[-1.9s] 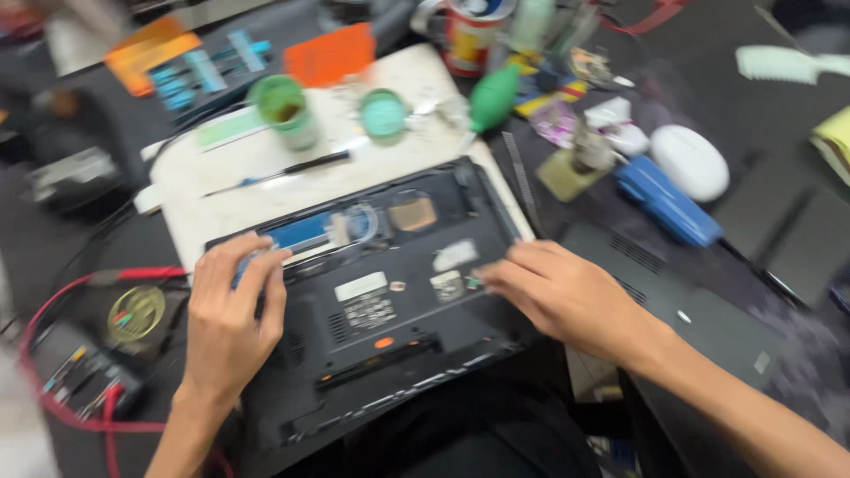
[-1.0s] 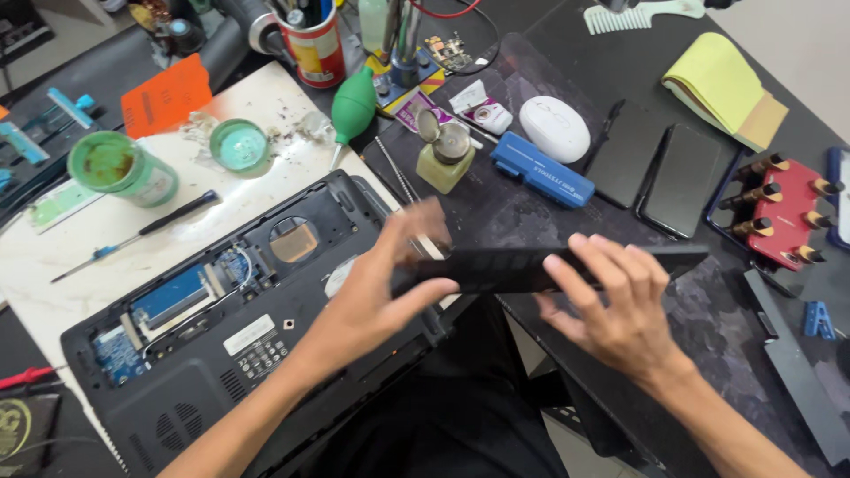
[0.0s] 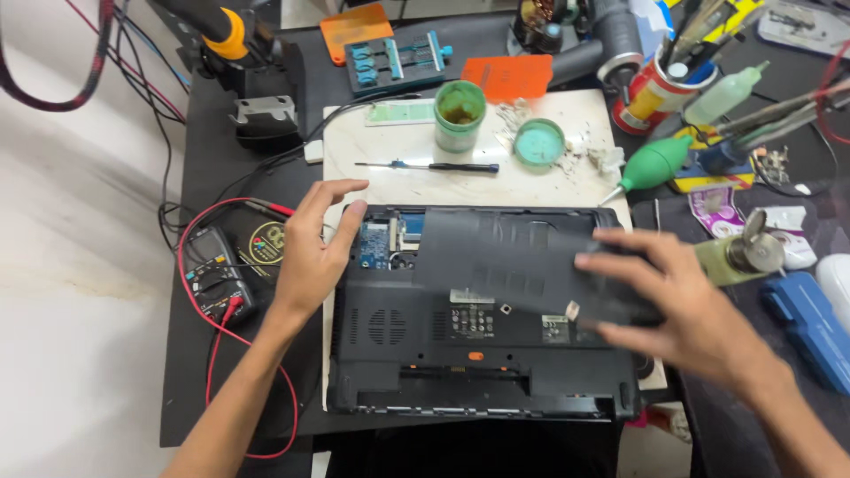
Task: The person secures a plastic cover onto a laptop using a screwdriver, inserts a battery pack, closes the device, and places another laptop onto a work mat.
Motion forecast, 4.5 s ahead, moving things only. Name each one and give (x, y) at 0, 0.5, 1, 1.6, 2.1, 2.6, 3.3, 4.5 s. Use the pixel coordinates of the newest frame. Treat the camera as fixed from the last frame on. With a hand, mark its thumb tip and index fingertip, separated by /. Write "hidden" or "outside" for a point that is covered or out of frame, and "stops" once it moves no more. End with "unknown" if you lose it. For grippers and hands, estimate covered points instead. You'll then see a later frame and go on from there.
black plastic laptop cover panel: (538, 266) (507, 186) (489, 210) (455, 205) (448, 207) (448, 213) (452, 232) (466, 231)
left hand: (361, 205)/(364, 185) (349, 206)/(353, 188) (331, 207)/(338, 188) (341, 216)/(346, 193) (342, 217)/(349, 200) (339, 217)/(349, 203) (353, 220)/(357, 211) (415, 264)/(415, 218)
right hand: (606, 333)/(586, 262) (568, 249)/(548, 180) (549, 251)/(520, 198) (517, 236)/(489, 197) (508, 239)/(485, 202) (507, 245)/(487, 209) (537, 278)/(536, 212) (552, 311)/(575, 231)

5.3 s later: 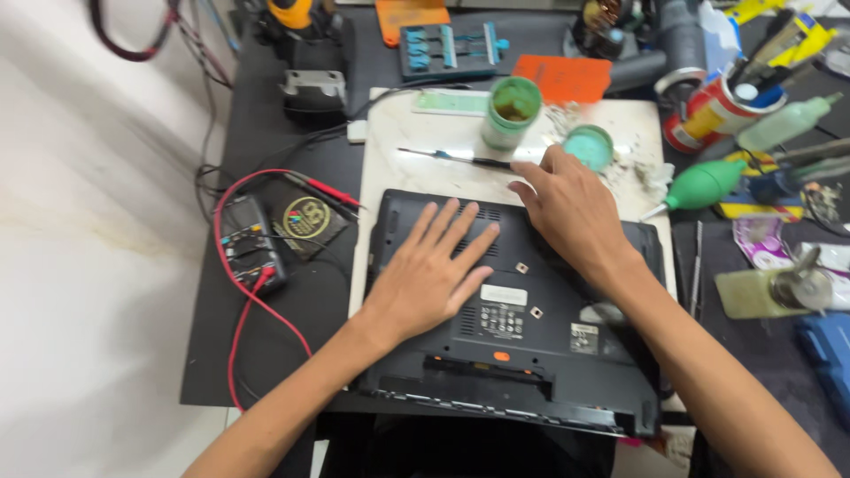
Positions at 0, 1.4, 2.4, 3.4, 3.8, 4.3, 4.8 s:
black plastic laptop cover panel: (515, 239) (514, 231) (543, 237) (512, 306) (521, 342) stops
black and blue precision screwdriver: (475, 161) (580, 184) (757, 181) (781, 156) (593, 211) (592, 223) (607, 230)
left hand: (488, 275)/(493, 226) (499, 180)/(506, 173) (493, 252)/(534, 214) (521, 320)/(566, 274) (543, 391)/(557, 310) (513, 277)/(498, 258) (487, 234)/(490, 230)
right hand: (514, 187)/(517, 167) (629, 192)/(634, 177) (774, 173)/(801, 157) outside/(833, 180) (652, 193)/(652, 184) (632, 215)/(631, 203) (640, 228)/(658, 221)

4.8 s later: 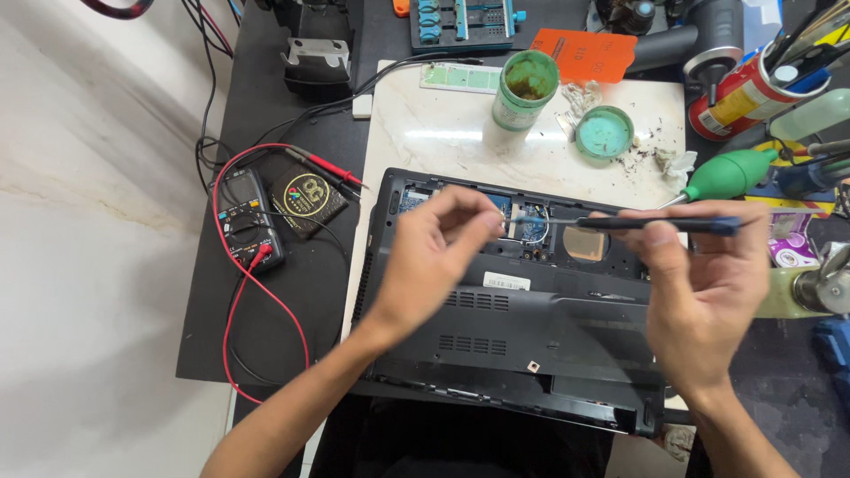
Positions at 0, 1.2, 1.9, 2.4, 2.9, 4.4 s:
black and blue precision screwdriver: (624, 223) (644, 165) (483, 111) (601, 134) (607, 145) (608, 154)
left hand: (494, 222)/(498, 217) (424, 163)/(415, 135) (400, 167)/(414, 154) (401, 168)/(415, 159) stops
right hand: (661, 223)/(682, 216) (681, 149)/(772, 116) (497, 112)/(530, 72) (632, 113)/(687, 80) (624, 137)/(690, 103) (626, 138)/(676, 114)

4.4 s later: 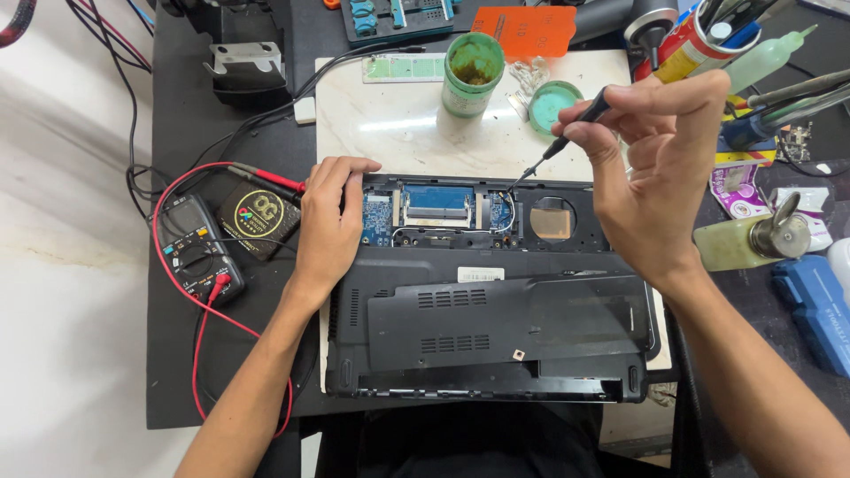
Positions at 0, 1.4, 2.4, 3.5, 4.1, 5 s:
black plastic laptop cover panel: (507, 321) (491, 237) (503, 201) (491, 192) (480, 217) (506, 217)
black and blue precision screwdriver: (560, 142) (624, 238) (669, 220) (631, 177) (594, 246) (617, 262)
left hand: (358, 175)/(373, 167) (380, 269)/(397, 202) (399, 231)/(406, 183) (384, 213)/(393, 177) (385, 253)/(389, 184) (465, 274)/(514, 243)
right hand: (576, 123)/(622, 95) (585, 292)/(573, 207) (621, 253)/(628, 194) (612, 224)/(593, 188) (608, 252)/(599, 217) (654, 261)/(595, 223)

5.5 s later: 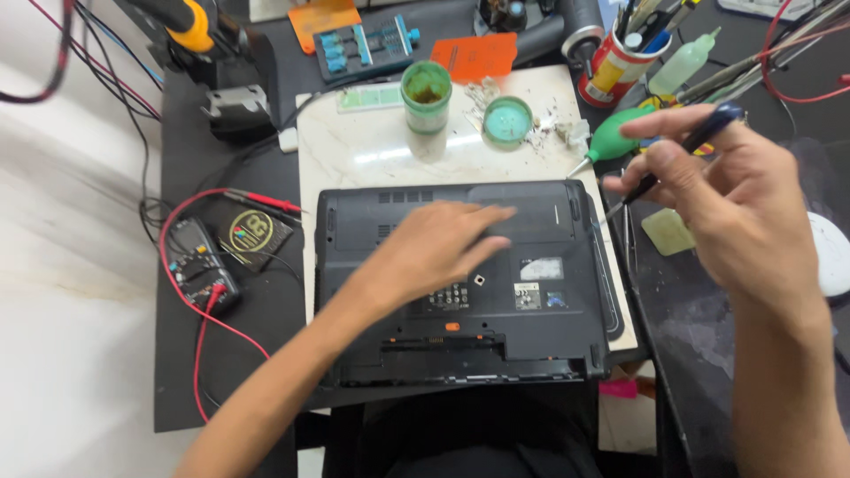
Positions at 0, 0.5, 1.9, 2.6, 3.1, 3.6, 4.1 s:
black and blue precision screwdriver: (657, 175) (603, 157) (592, 174) (642, 150) (650, 148) (644, 153) (647, 157)
left hand: (504, 246)/(507, 213) (526, 203)/(522, 191) (516, 204)/(515, 203) (513, 196)/(513, 196) (506, 189)/(512, 193) stops
right hand: (655, 147)/(635, 139) (624, 150)/(621, 122) (587, 177)/(595, 144) (671, 140)/(692, 119) (692, 137)/(712, 108) (684, 138)/(704, 124) (666, 148)/(695, 133)

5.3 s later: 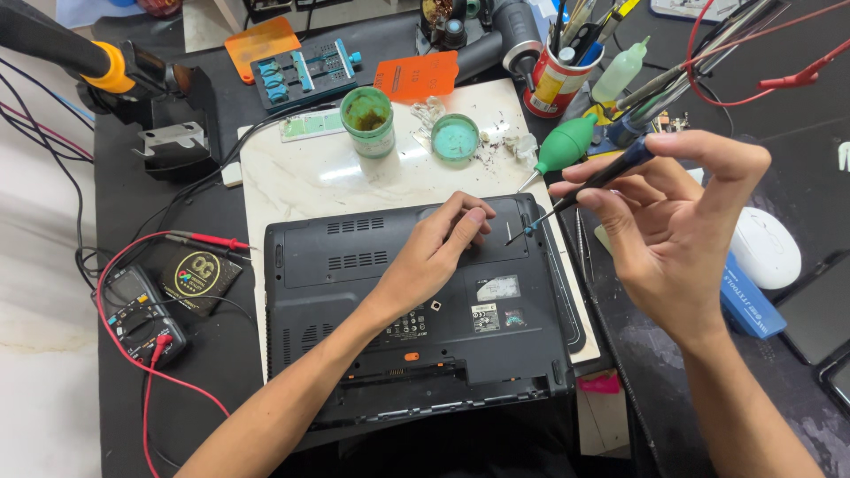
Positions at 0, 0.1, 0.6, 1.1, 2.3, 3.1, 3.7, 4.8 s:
black and blue precision screwdriver: (578, 194) (575, 195) (568, 206) (570, 213) (578, 205) (561, 200) (561, 204) (599, 182)
left hand: (478, 214)/(488, 219) (478, 213)/(489, 218) (483, 232)/(492, 225) (499, 269)/(509, 258) (512, 278)/(520, 255) (496, 242)/(495, 230) (481, 228)/(483, 227) (470, 220)/(475, 223)
right hand: (591, 188)/(661, 140) (588, 191)/(653, 145) (576, 204)/(623, 157) (588, 214)/(625, 183) (578, 209)/(624, 171) (583, 197)/(585, 159) (582, 202)/(591, 176) (639, 172)/(657, 155)

